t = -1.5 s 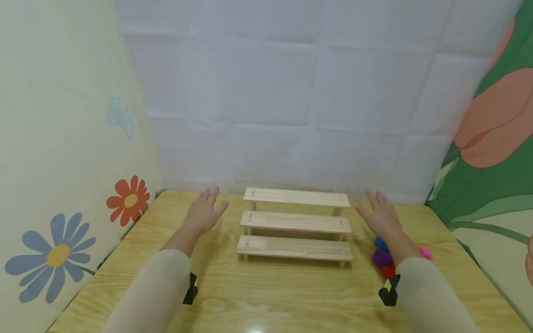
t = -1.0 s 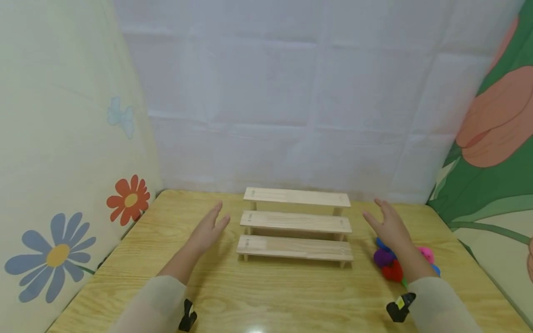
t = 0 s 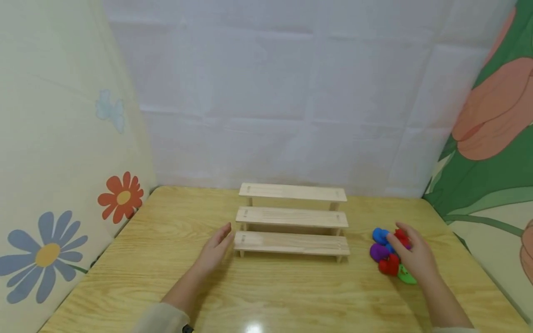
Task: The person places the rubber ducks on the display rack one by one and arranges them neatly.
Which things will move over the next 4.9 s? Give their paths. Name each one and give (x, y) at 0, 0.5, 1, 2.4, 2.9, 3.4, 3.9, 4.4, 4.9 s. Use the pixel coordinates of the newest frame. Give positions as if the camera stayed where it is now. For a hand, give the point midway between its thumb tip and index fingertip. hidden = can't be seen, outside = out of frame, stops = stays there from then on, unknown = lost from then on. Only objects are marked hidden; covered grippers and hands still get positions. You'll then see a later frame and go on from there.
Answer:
green rubber duck: (406, 275) (406, 275) (406, 275) (407, 271) (408, 269) (408, 266) (409, 262) (402, 250) (383, 236)
right hand: (372, 227) (382, 241) (387, 252) (383, 261) (384, 261) (387, 257) (390, 252) (385, 244) (367, 229)

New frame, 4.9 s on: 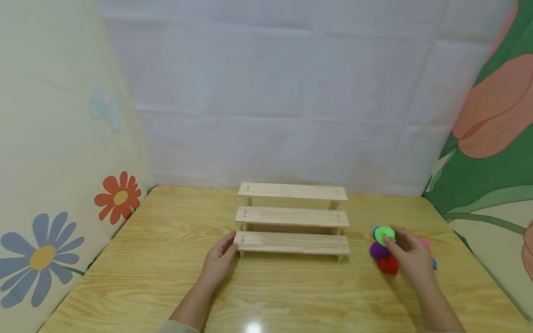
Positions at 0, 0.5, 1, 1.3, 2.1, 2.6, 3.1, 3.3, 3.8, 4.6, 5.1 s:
green rubber duck: (385, 236) (361, 221) (336, 209) (327, 203) (296, 193) (282, 191) (275, 191) (275, 191) (272, 190) (266, 188) (266, 188)
right hand: (368, 229) (345, 215) (320, 203) (310, 198) (280, 188) (264, 186) (256, 187) (255, 186) (253, 185) (248, 183) (249, 182)

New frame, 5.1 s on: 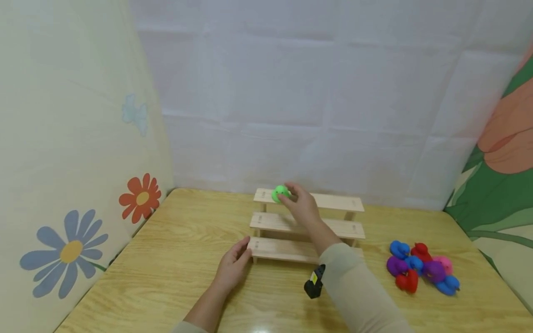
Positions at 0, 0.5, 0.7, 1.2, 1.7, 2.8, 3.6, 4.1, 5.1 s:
right hand: (264, 188) (277, 192) (283, 195) (299, 206) (322, 218) (366, 251) (379, 264) (380, 268) (384, 275)

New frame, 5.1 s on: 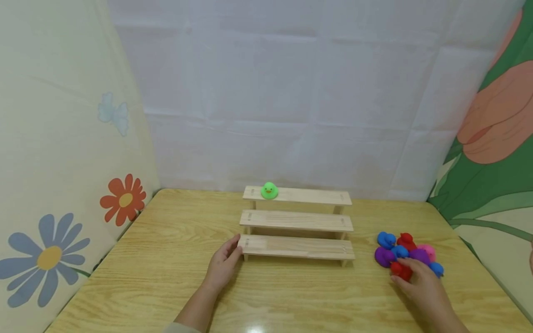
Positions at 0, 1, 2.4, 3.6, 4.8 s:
red rubber duck: (401, 270) (402, 270) (386, 246) (344, 209) (314, 193)
right hand: (373, 266) (375, 266) (364, 240) (326, 205) (296, 189)

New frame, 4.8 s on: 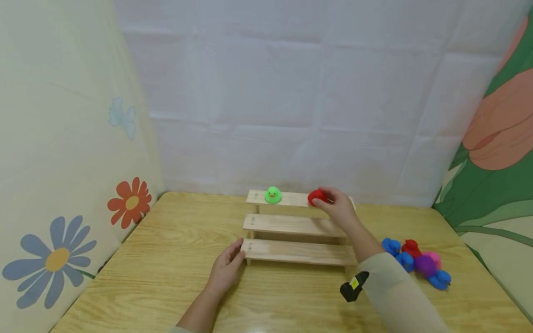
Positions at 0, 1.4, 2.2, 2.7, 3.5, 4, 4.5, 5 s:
red rubber duck: (317, 198) (307, 198) stops
right hand: (299, 193) (290, 192) (300, 199) (308, 206) (339, 222) (357, 232) (366, 243) (369, 253)

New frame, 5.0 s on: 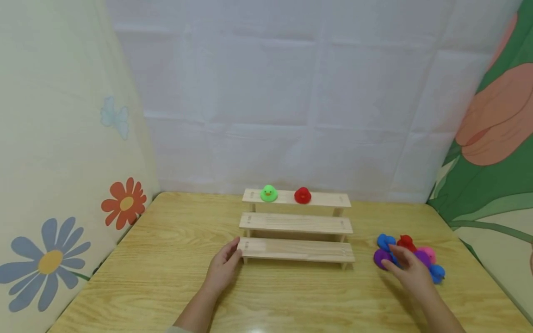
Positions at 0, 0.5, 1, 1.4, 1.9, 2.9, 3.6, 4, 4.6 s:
purple rubber duck: (381, 259) (381, 260) (380, 260) (378, 262) (378, 261) (377, 251) (369, 228) (361, 216) (345, 202)
right hand: (365, 250) (363, 253) (360, 254) (359, 256) (357, 256) (356, 245) (350, 223) (341, 211) (327, 198)

